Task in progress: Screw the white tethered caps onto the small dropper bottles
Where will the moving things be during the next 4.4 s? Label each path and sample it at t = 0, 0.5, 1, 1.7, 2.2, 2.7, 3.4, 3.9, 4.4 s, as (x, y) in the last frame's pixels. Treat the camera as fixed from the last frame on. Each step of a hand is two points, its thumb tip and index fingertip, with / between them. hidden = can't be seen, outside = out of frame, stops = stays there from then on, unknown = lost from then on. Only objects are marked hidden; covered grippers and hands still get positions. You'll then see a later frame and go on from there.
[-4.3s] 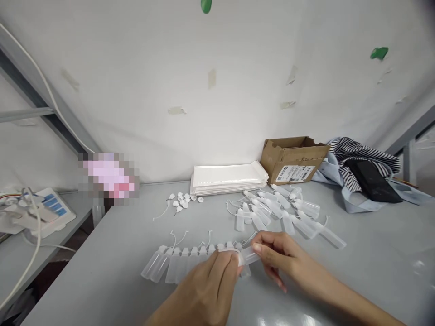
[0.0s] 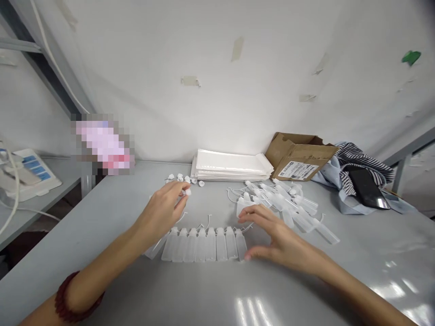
translucent dropper bottle: (241, 245) (243, 243) (252, 250) (255, 253) (251, 239) (253, 246) (249, 247) (251, 255) (247, 252)
white nozzle cap: (188, 192) (223, 227) (226, 234) (232, 243) (230, 238) (234, 245) (237, 252) hidden hidden
left hand: (186, 194)/(190, 190) (215, 231)/(226, 225) (225, 236)/(231, 235) (232, 243)/(243, 242) (222, 239)/(238, 236) (224, 249)/(241, 243) (226, 256)/(238, 255) (242, 253)/(235, 285) (233, 261)/(236, 254)
right hand: (248, 261)/(239, 228) (242, 267)/(232, 226) (258, 288)/(239, 228) (280, 273)/(243, 240) (266, 235)/(246, 246) (250, 229)/(245, 258) (250, 239)/(252, 257) (257, 266)/(246, 251) (249, 248)/(254, 264)

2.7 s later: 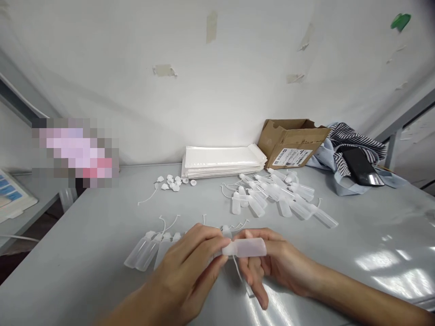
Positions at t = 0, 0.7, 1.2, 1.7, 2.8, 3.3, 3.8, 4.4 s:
translucent dropper bottle: (248, 248) (244, 249) (245, 259) (242, 255) (240, 256) (273, 191) hidden hidden
white nozzle cap: (227, 250) (232, 257) hidden hidden (224, 262) (262, 179) hidden hidden
white nozzle cap: hidden hidden hidden hidden (167, 186) (167, 186) (162, 192) (157, 199)
left hand: (216, 255)/(234, 247) (220, 263)/(233, 260) (236, 258)/(231, 294) (228, 267)/(231, 259) (221, 266)/(227, 261) (161, 189)/(164, 188) (166, 196)/(170, 191) (159, 200)/(163, 200)
right hand: (244, 229)/(240, 262) (245, 240)/(249, 258) (253, 270)/(240, 255) (244, 251)/(252, 266) (240, 267)/(237, 264) (265, 190)/(262, 178) (230, 268)/(222, 228) (225, 272)/(219, 228)

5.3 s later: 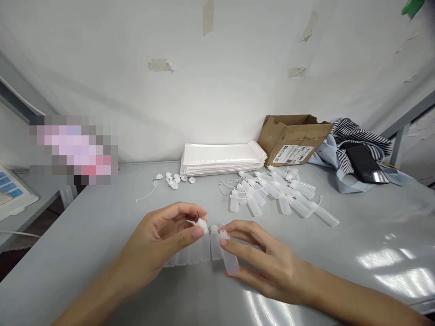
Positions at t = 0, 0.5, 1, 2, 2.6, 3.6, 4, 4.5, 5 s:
translucent dropper bottle: (229, 254) (226, 263) (226, 257) (234, 238) (229, 243) (236, 259) (236, 257) (241, 259) (268, 183)
white nozzle cap: (202, 225) (215, 240) (213, 247) (216, 239) (211, 241) (218, 264) (220, 258) (222, 256) (260, 174)
left hand: (203, 228)/(203, 219) (217, 238)/(215, 237) (217, 243)/(214, 248) (217, 242)/(219, 244) (215, 240)/(212, 233) (224, 260)/(214, 286) (229, 256)/(216, 287) (215, 242)/(214, 258) (171, 193)/(174, 188)
right hand: (236, 270)/(221, 247) (235, 267)/(222, 258) (235, 264)/(219, 265) (245, 245)/(233, 237) (238, 239)/(240, 258) (249, 269)/(240, 257) (244, 248)/(257, 270) (243, 239)/(266, 277) (267, 185)/(272, 196)

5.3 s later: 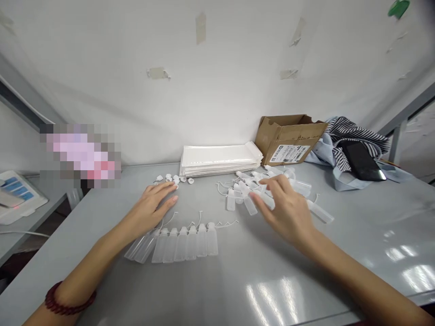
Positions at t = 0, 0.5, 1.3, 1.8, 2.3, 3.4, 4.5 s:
translucent dropper bottle: (212, 240) (212, 240) (212, 240) (214, 242) (218, 238) (222, 249) (218, 236)
white nozzle cap: (175, 187) (173, 193) (173, 196) (172, 198) (206, 226) (205, 235) (205, 233)
left hand: (176, 197)/(178, 187) (173, 199)/(176, 200) (174, 201)/(178, 205) (176, 199)/(179, 198) (206, 230)/(209, 226) (206, 235)/(215, 235) (206, 227)/(201, 243)
right hand: (253, 195)/(257, 187) (211, 274)/(207, 221) (210, 261)/(205, 225) (215, 259)/(207, 231) (223, 255)/(210, 224) (237, 277)/(219, 237) (241, 247)/(219, 237)

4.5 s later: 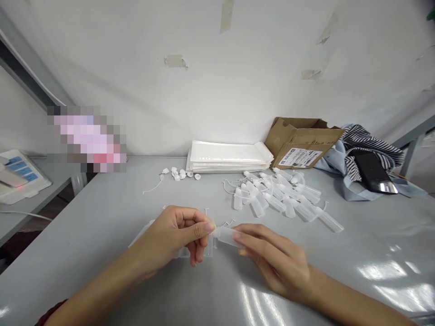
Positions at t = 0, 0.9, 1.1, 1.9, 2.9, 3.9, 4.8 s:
translucent dropper bottle: (230, 236) (233, 237) (233, 233) (235, 238) (239, 237) (240, 241) hidden
white nozzle cap: (215, 232) (216, 230) (216, 222) (216, 235) (220, 236) (221, 243) hidden
left hand: (216, 226)/(210, 241) (218, 234)/(225, 234) (216, 228)/(215, 205) (221, 239)/(223, 241) (221, 241)/(221, 251) (223, 247)/(221, 252) (166, 182)/(169, 174)
right hand: (251, 249)/(232, 238) (242, 227)/(237, 250) (246, 236)/(232, 240) (243, 233)/(227, 240) (247, 232)/(239, 241) (244, 233)/(243, 244) (278, 181)/(278, 179)

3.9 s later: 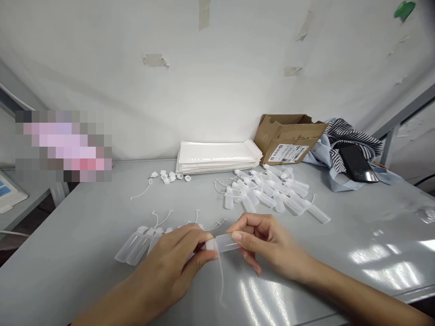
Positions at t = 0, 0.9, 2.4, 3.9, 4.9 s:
translucent dropper bottle: (197, 250) (197, 250) (203, 249) (212, 235) (212, 251)
white nozzle cap: hidden hidden (197, 220) (199, 220) (203, 236)
left hand: (212, 249)/(211, 254) (154, 186)/(158, 177) (196, 213)/(198, 210) (198, 221)/(200, 211) (205, 234)/(204, 235)
right hand: (232, 233)/(232, 244) (266, 178)/(266, 176) (202, 272)/(200, 229) (224, 254)/(210, 224) (213, 268)/(207, 252)

